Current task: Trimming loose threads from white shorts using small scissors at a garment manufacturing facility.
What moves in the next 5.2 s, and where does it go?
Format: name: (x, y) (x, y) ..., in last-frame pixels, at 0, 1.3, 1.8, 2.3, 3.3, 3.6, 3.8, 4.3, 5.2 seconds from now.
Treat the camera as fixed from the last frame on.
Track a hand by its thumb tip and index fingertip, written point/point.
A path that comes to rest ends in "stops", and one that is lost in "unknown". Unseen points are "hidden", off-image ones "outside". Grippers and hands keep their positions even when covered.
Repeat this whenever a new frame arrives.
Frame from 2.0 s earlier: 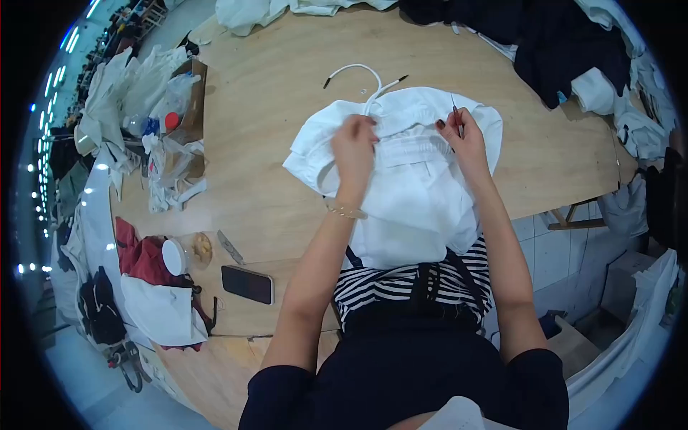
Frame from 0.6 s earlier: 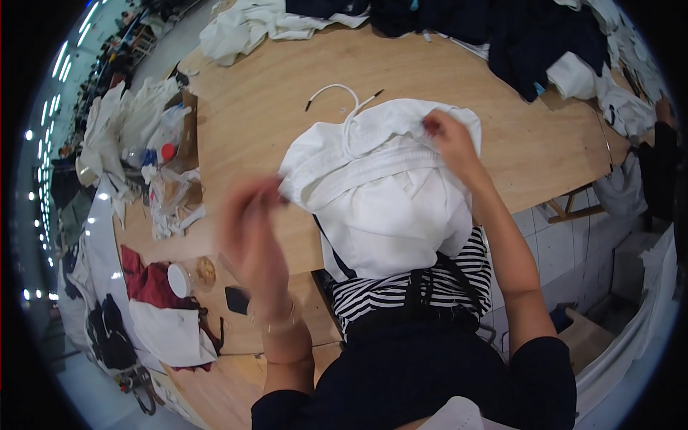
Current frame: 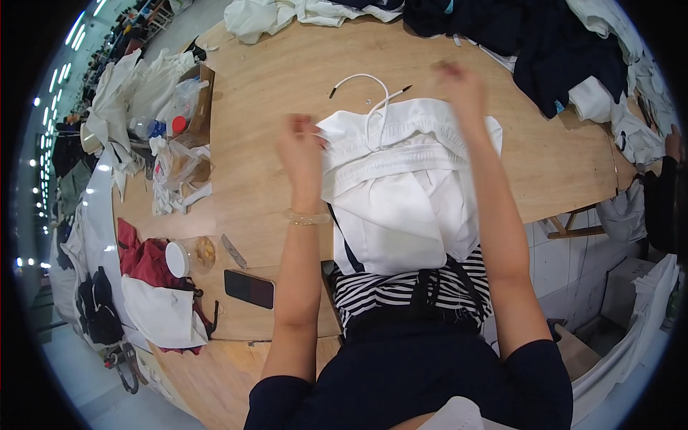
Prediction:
white drawstring shorts: (400, 183) (406, 176) (405, 170) (408, 197) (409, 200) (409, 200) (409, 200) (408, 200) (404, 194)
small red-handled thread scissors: (447, 71) (515, 108) (506, 115) (502, 135) (434, 142) (396, 163) (394, 162) (392, 158) (466, 99)
left hand: (309, 119)/(313, 121) (271, 123)/(279, 114) (272, 124)/(279, 112) (312, 155)/(319, 160) (387, 186)/(386, 177) (390, 186)/(388, 178) (391, 185)/(389, 176) (390, 183)/(388, 174) (455, 250)/(459, 243)
right hand: (441, 72)/(439, 71) (501, 89)/(489, 87) (506, 101)/(498, 92) (482, 141)/(477, 142) (417, 154)/(432, 160) (402, 167)/(423, 161) (401, 167)/(421, 160) (398, 162)/(411, 156) (465, 105)/(478, 119)

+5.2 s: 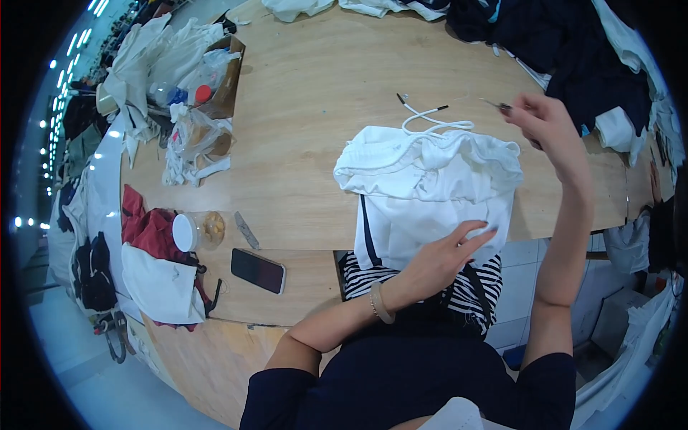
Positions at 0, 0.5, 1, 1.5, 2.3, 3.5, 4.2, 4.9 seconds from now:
white drawstring shorts: (430, 193) (430, 195) (430, 196) (427, 193) (427, 192) (441, 189) (448, 189) (438, 191)
small red-handled thread scissors: (504, 109) (458, 165) (394, 111) (371, 122) (383, 128) (554, 145) (525, 150) (490, 184)
left hand: (473, 255)/(479, 248) (360, 172)/(363, 160) (363, 162)/(360, 153) (362, 159)/(360, 151) (336, 135)/(339, 139) (451, 182)/(461, 145) (459, 157)/(463, 153) (461, 175)/(467, 171)
right hand: (503, 114)/(513, 129) (467, 162)/(450, 167) (393, 117)/(390, 114) (368, 135)/(368, 129) (389, 134)/(392, 125) (538, 144)/(536, 140) (521, 158)/(511, 156) (497, 186)/(486, 200)

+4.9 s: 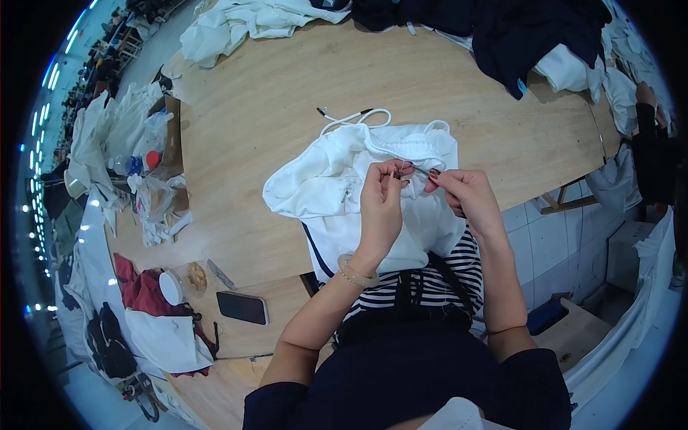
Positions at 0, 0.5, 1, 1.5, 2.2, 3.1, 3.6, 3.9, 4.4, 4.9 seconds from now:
small red-handled thread scissors: (429, 173) (422, 171) (421, 171) (462, 151) (420, 154) (437, 153) (453, 156) (446, 153) (458, 151) (402, 206)
left hand: (396, 173)/(402, 166) (398, 176)/(402, 171) (401, 180)/(403, 173) (400, 174)/(397, 162) (390, 161)/(388, 162) (399, 181)/(399, 175) (323, 162)/(318, 150) (335, 186)/(334, 176) (359, 190)/(357, 174) (352, 186)/(351, 183)
right hand: (436, 173)/(429, 190) (431, 168)/(422, 186) (430, 166)/(423, 186) (460, 150)/(446, 165) (419, 148)/(409, 142) (424, 157)/(426, 144) (441, 163)/(439, 150) (441, 159)/(438, 145) (445, 158)/(447, 139) (400, 217)/(404, 209)

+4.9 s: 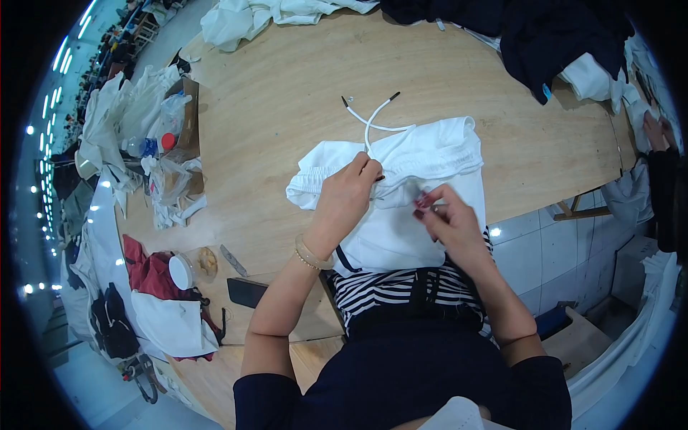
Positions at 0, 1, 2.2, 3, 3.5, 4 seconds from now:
small red-handled thread scissors: (425, 202) (401, 203) (427, 178) (452, 143) (462, 169) (442, 179)
left hand: (374, 179)/(374, 175) (375, 176)/(372, 171) (382, 181)/(378, 155) (399, 168)/(400, 130) (400, 159)/(397, 129) (405, 163)/(399, 129)
right hand: (422, 213)/(426, 205) (400, 211)/(407, 212) (414, 186)/(416, 170) (425, 156)/(421, 148) (452, 175)/(465, 171) (434, 187)/(448, 185)

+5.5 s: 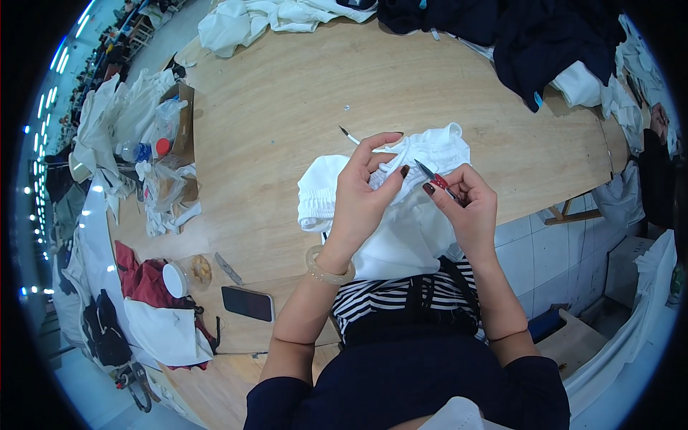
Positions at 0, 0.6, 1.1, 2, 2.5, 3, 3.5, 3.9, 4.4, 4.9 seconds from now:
small red-handled thread scissors: (437, 181) (512, 154) (509, 134) (469, 138) (469, 138) (470, 138) (470, 139) (466, 133) (452, 152) (442, 156)
left hand: (398, 173)/(395, 139) (334, 148)/(348, 130) (438, 174)/(441, 155) (401, 156)/(397, 154) (406, 154)/(402, 152) (401, 151)/(398, 151) (405, 155)/(403, 156) (410, 158)/(409, 153) (405, 161)/(406, 157) (407, 160)/(406, 158)
right hand: (430, 188)/(442, 191) (520, 150)/(507, 146) (502, 141)/(494, 135) (449, 141)/(445, 142) (449, 141)/(445, 142) (449, 141)/(445, 142) (450, 142)/(447, 141) (466, 140)/(463, 137) (451, 160)/(458, 147) (443, 163)/(448, 152)

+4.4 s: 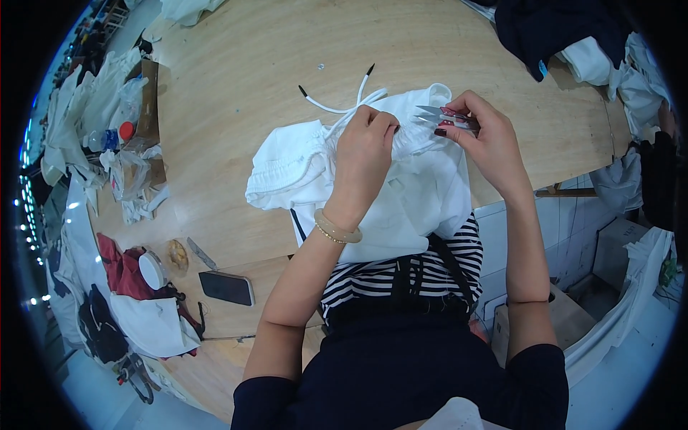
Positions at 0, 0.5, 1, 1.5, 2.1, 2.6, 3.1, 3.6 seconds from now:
small red-handled thread scissors: (447, 118) (435, 122) (438, 122) (426, 126) (420, 126) (420, 125) (444, 131) (442, 137)
left hand: (391, 127)/(392, 122) (393, 126)/(392, 122) (390, 126)/(391, 123) (389, 125)/(389, 123) (389, 125)/(388, 123) (386, 123)/(386, 120) (410, 155)/(406, 121) (413, 160)/(407, 116)
right hand: (445, 127)/(454, 112) (436, 130)/(442, 118) (439, 129)/(443, 116) (429, 133)/(434, 121) (426, 132)/(430, 120) (427, 129)/(428, 119) (444, 143)/(450, 125) (442, 149)/(448, 132)

